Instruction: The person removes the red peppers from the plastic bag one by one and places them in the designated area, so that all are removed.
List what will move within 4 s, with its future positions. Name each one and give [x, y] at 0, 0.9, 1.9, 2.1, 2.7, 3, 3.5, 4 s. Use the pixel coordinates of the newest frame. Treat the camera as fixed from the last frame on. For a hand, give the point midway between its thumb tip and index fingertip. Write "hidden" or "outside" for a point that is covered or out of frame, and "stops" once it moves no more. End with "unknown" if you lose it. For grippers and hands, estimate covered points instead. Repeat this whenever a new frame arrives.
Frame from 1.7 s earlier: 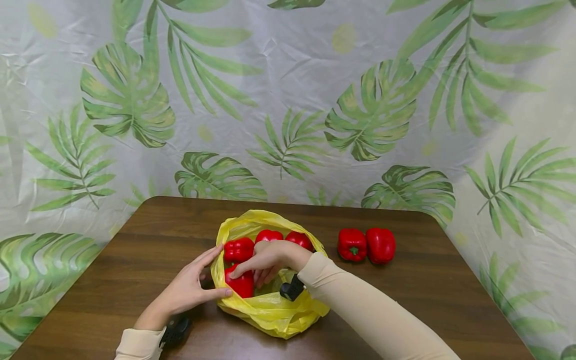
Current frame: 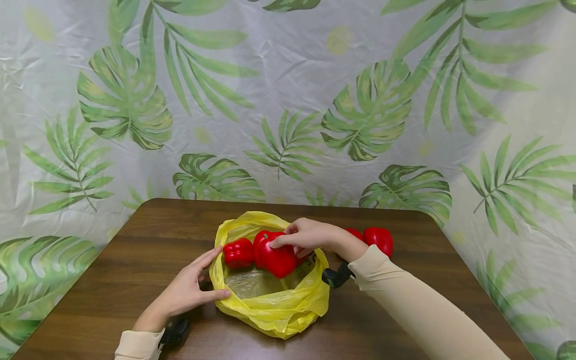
red bell pepper: [279, 256] [306, 242] [350, 230] [359, 229] [380, 230] [390, 231] [403, 234] [410, 241]
right hand: [282, 245] [310, 231] [354, 217] [364, 216] [384, 219] [394, 221] [409, 225] [416, 233]

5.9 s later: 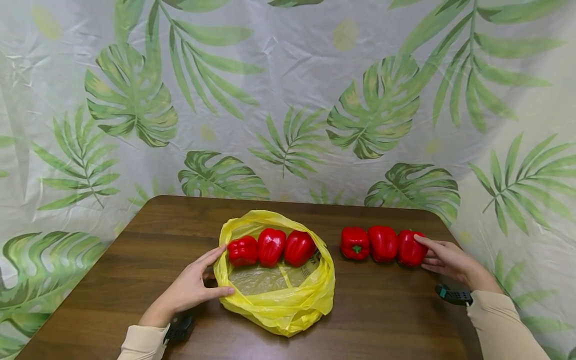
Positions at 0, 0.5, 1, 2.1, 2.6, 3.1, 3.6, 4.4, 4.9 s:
right hand: [420, 240] [422, 239] [424, 239] [389, 209] [351, 208] [318, 214] [294, 221] [265, 233] [258, 234]

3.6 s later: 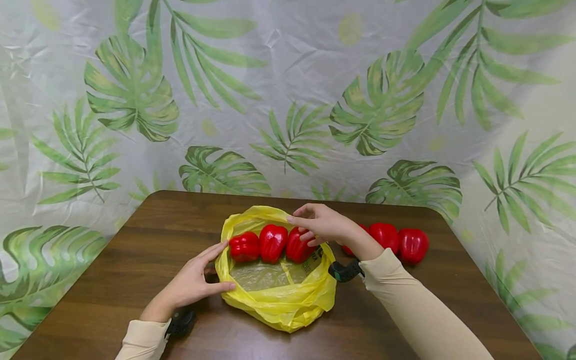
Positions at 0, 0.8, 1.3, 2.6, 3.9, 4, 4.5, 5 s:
red bell pepper: [244, 247] [244, 247] [244, 247] [244, 249] [248, 254] [250, 252] [258, 249] [269, 248]
right hand: [295, 218] [266, 229] [259, 231] [246, 237] [254, 244] [256, 243] [265, 239] [276, 238]

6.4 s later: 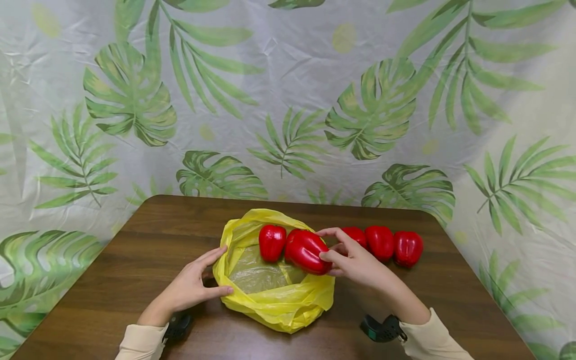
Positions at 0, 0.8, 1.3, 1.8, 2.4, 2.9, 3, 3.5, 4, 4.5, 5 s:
red bell pepper: [310, 251] [340, 253] [360, 258] [365, 265] [361, 275] [361, 278] [361, 278] [364, 280] stops
right hand: [321, 243] [352, 246] [372, 251] [378, 260] [375, 269] [375, 274] [375, 275] [381, 278] [376, 280] [379, 280] [374, 278]

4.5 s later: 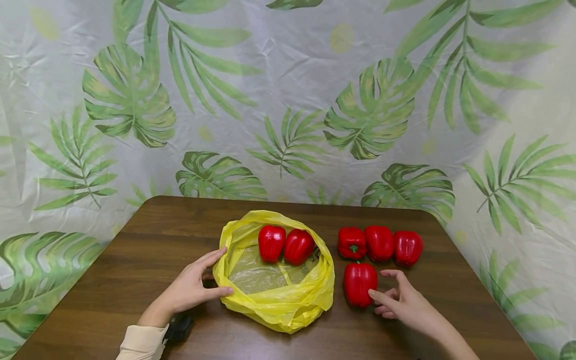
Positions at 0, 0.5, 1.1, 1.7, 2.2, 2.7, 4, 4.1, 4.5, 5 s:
red bell pepper: [360, 284] [359, 280] [357, 273] [349, 268] stops
right hand: [378, 280] [374, 277] [371, 274] [376, 272] [372, 256] [346, 250] [297, 235] [294, 234] [283, 233] [275, 231]

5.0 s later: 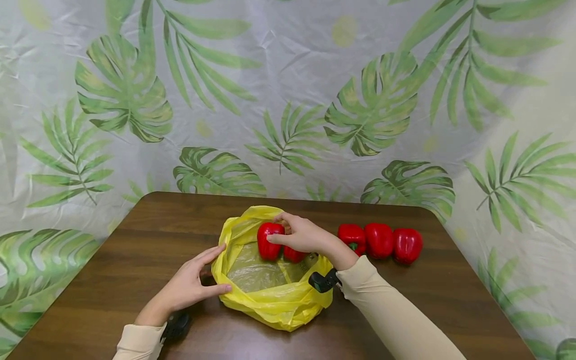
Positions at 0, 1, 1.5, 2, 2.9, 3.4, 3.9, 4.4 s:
red bell pepper: [270, 241] [267, 246] [264, 256] [262, 257] [255, 261] [258, 255] [269, 247] [289, 239]
right hand: [274, 229] [266, 233] [262, 238] [264, 241] [257, 247] [262, 242] [273, 235] [292, 226]

